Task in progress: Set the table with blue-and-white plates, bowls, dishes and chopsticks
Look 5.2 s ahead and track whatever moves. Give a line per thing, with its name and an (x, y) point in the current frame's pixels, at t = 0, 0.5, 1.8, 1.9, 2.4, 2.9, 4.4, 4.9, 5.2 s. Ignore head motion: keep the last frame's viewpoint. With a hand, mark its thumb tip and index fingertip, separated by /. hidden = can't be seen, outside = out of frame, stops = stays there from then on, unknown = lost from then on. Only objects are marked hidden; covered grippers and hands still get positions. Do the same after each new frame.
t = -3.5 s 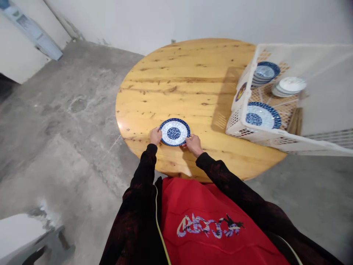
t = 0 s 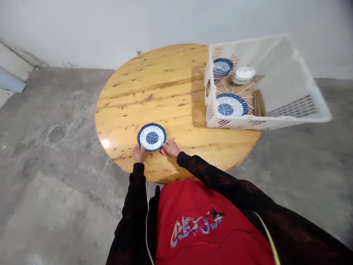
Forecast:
blue-and-white bowl: (222, 66) (222, 66) (220, 65) (220, 67) (242, 44) (202, 70) (155, 137) (151, 134) (151, 134)
left hand: (142, 145)/(145, 146) (136, 141)/(135, 138) (219, 66)/(216, 69) (218, 65)/(215, 69) (233, 48)/(227, 47) (184, 78)/(185, 78) (145, 140)/(146, 137) (141, 131)/(138, 131) (178, 103)/(177, 103)
right hand: (162, 145)/(162, 147) (184, 135)/(182, 135) (231, 62)/(229, 66) (230, 63)/(228, 66) (256, 43)/(252, 45) (215, 70)/(215, 74) (164, 136)/(163, 138) (168, 134)/(168, 134) (207, 117)/(203, 120)

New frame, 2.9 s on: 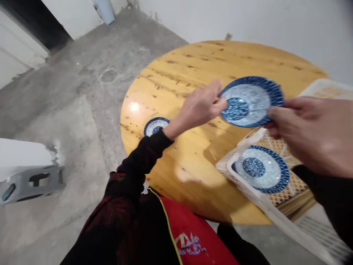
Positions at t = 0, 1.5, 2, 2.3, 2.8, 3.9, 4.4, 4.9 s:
blue-and-white bowl: (251, 102) (162, 131) (159, 127) stops
pair of wooden chopsticks: hidden hidden hidden hidden hidden hidden (323, 181) outside
left hand: (219, 97)/(221, 99) (152, 127)/(155, 125) (151, 117)/(150, 115) (198, 118)/(198, 117) (274, 145)/(270, 144) (280, 148)/(272, 142) (303, 152)/(292, 145) (332, 139)/(316, 137)
right hand: (267, 113)/(262, 117) (170, 136)/(168, 136) (171, 138)/(173, 137) (208, 153)/(204, 153) (316, 190)/(308, 199) (301, 189)/(299, 187) (311, 188)/(309, 188) outside

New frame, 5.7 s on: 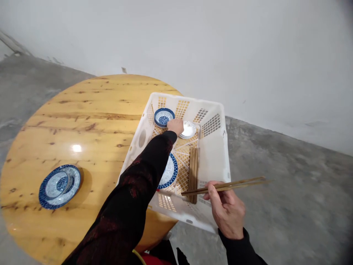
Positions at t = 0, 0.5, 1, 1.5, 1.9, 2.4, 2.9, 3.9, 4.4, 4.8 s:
small white dish: (188, 129) (181, 124) (94, 200) (98, 192) (97, 191) (96, 194) (89, 196) stops
pair of wooden chopsticks: (223, 187) (178, 218) outside (98, 246) (103, 239) (100, 232) (95, 228) (87, 208) (82, 206) (82, 203)
left hand: (183, 126)/(181, 125) (155, 132)/(152, 137) (82, 200)/(79, 212) (87, 197)/(90, 202) (88, 196)/(92, 203) (87, 197)/(91, 203) (79, 213)/(83, 217) (84, 236)/(83, 246) (72, 240)/(80, 245) (75, 234)/(79, 241)

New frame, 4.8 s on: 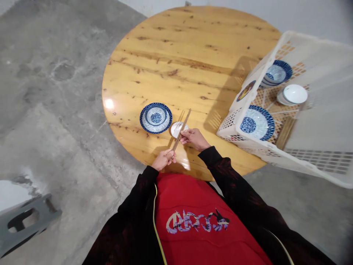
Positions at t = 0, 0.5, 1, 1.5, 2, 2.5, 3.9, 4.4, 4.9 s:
blue-and-white plate: (254, 124) (254, 124) (254, 124) (254, 124) (254, 124) (254, 124) (273, 116) outside (187, 186)
left hand: (176, 151)/(175, 157) (176, 147)/(175, 153) (175, 145)/(174, 151) (179, 133)/(173, 133) (182, 127)/(177, 126) (196, 116)/(188, 115) (266, 95)/(263, 93) (326, 94)/(315, 100) (162, 183)/(166, 185)
right hand: (177, 132)/(182, 136) (198, 140)/(200, 141) (197, 140)/(199, 142) (197, 145)/(199, 146) (211, 150)/(211, 151) (291, 140)/(278, 140) (276, 124)/(287, 130) unknown

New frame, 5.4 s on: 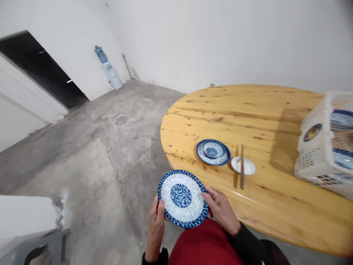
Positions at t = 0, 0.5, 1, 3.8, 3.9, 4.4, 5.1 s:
blue-and-white plate: (183, 197) (156, 151) (156, 141) (193, 110) stops
left hand: (162, 199)/(163, 193) (143, 153)/(145, 154) (146, 140)/(147, 145) (197, 106)/(197, 109) (196, 106)/(196, 109) (193, 109)/(191, 109) (198, 109)/(199, 111)
right hand: (200, 194)/(201, 199) (169, 153)/(170, 157) (167, 146)/(166, 149) (188, 117)/(189, 118) stops

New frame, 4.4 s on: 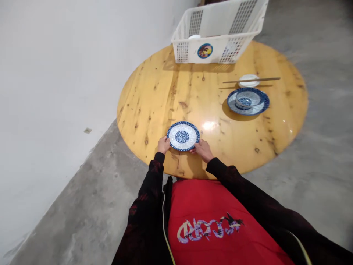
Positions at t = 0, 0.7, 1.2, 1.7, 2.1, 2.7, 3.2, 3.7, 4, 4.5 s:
left hand: (170, 139)/(170, 142) (171, 132)/(170, 133) (166, 135)/(167, 138) (157, 155)/(157, 154) (253, 162)/(250, 160) outside outside (344, 39)/(340, 42) (340, 14)/(332, 19) outside
right hand: (193, 145)/(193, 143) (191, 144)/(190, 142) (195, 144)/(195, 146) (225, 163)/(224, 165) (327, 174)/(311, 173) outside outside outside/(350, 46) outside/(333, 13) outside

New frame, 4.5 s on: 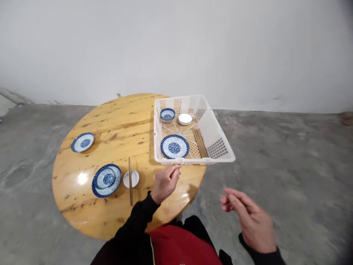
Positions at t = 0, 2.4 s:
blue-and-white bowl: (168, 114) (171, 158)
left hand: (177, 170)/(182, 168) (165, 171)/(162, 159)

